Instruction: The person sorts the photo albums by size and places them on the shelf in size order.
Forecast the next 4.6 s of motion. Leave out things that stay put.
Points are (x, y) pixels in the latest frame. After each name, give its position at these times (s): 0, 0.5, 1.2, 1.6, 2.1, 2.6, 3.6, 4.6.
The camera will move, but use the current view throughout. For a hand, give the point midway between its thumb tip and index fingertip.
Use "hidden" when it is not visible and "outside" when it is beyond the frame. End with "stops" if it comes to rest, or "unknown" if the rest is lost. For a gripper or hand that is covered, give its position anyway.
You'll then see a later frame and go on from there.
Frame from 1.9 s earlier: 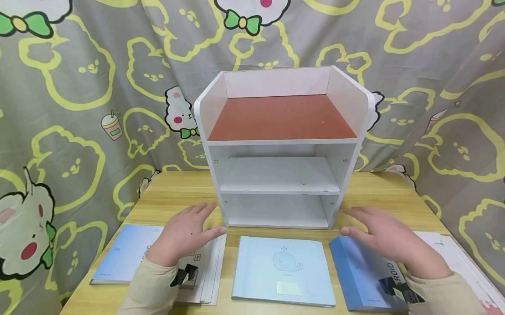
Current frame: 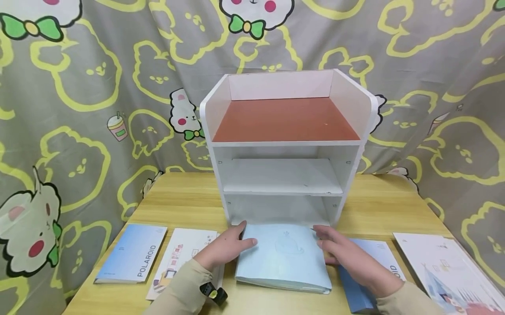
light blue whale album: (282, 255) (285, 249) (286, 236) (289, 219) (292, 208) (291, 205) (292, 183) (291, 176)
left hand: (250, 230) (252, 228) (252, 225) (251, 212) (250, 201) (251, 199) (246, 198) (260, 210)
right hand: (317, 235) (321, 235) (324, 229) (329, 209) (340, 197) (299, 245) (283, 222) (318, 205)

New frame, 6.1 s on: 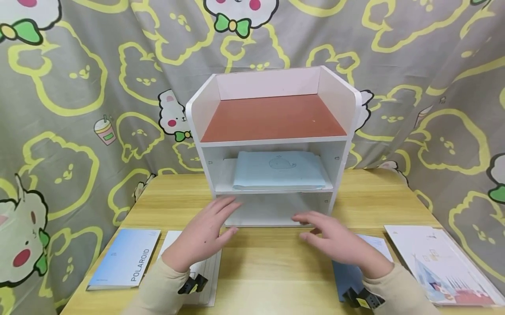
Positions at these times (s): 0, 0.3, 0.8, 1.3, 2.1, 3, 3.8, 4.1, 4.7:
white album with room illustration: (199, 272) (199, 272) (192, 267) (191, 267) (235, 267) (271, 268) (274, 268) (275, 264) (266, 261)
left hand: (240, 217) (223, 231) (194, 250) (193, 253) (238, 250) (266, 237) (254, 248) (258, 249) (253, 248)
right hand: (296, 227) (291, 240) (291, 245) (292, 247) (292, 248) (293, 243) (305, 234) (305, 233) (295, 242)

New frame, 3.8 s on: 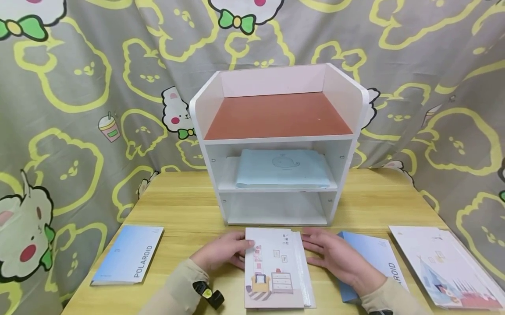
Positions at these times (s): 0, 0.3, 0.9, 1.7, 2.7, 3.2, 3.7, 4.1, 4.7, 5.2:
white album with room illustration: (276, 267) (277, 263) (269, 259) (251, 235) (250, 224) (249, 211) (251, 205) stops
blue Polaroid album: (128, 255) (128, 255) (128, 255) (128, 255) (128, 255) (128, 255) (128, 255) (128, 255) (128, 255) (140, 257)
left hand: (257, 246) (261, 247) (255, 247) (235, 230) (234, 227) (234, 228) (233, 228) (234, 226) (191, 226) (152, 236)
right hand: (308, 234) (308, 233) (298, 241) (278, 237) (261, 262) (260, 238) (258, 231) (261, 236) (282, 245) (284, 247)

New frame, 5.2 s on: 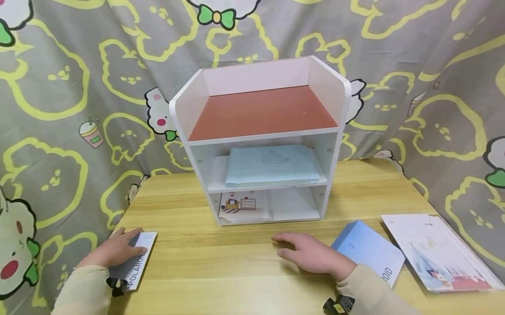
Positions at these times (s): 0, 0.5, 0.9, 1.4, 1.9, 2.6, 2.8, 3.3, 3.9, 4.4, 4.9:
blue Polaroid album: (128, 264) (140, 262) (177, 259) (224, 263) (259, 263) (260, 256) (260, 255) (262, 254) (256, 253) (254, 232) (232, 194)
left hand: (142, 241) (152, 239) (184, 236) (229, 238) (258, 237) (248, 232) (247, 232) (244, 233) (250, 237) (244, 218) (220, 194)
right hand: (275, 245) (275, 246) (274, 247) (274, 248) (274, 250) (279, 240) (282, 239) (286, 240) (278, 244) (283, 225) (283, 175)

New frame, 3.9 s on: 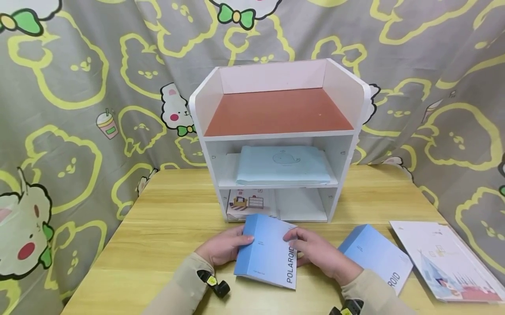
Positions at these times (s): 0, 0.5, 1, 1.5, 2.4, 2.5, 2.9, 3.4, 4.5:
blue Polaroid album: (267, 250) (270, 228) (266, 183) (249, 150) (237, 137) (238, 137) (239, 126) (241, 119) (242, 113)
left hand: (258, 235) (254, 215) (237, 188) (210, 160) (199, 146) (200, 146) (201, 145) (199, 149) (214, 153)
right hand: (286, 244) (294, 224) (298, 174) (283, 133) (258, 182) (256, 179) (253, 159) stops

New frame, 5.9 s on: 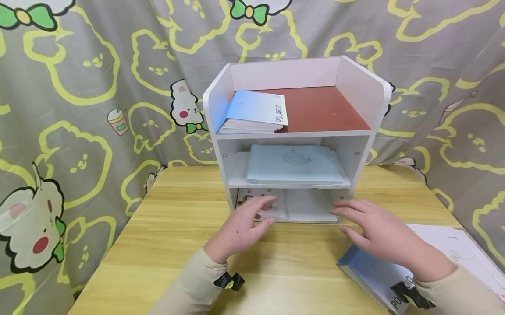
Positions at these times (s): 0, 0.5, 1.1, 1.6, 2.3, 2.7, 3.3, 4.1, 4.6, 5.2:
blue Polaroid album: (377, 277) (380, 271) (376, 270) (348, 269) (329, 265) (306, 261) (297, 257) (297, 256) (299, 255) (305, 226)
left hand: (276, 208) (285, 234) (284, 240) (284, 241) (284, 242) (283, 240) (280, 235) (280, 239) (284, 241) (278, 214)
right hand: (337, 221) (362, 240) (362, 246) (333, 250) (311, 252) (288, 248) (292, 237) (307, 241) (309, 234) (323, 224)

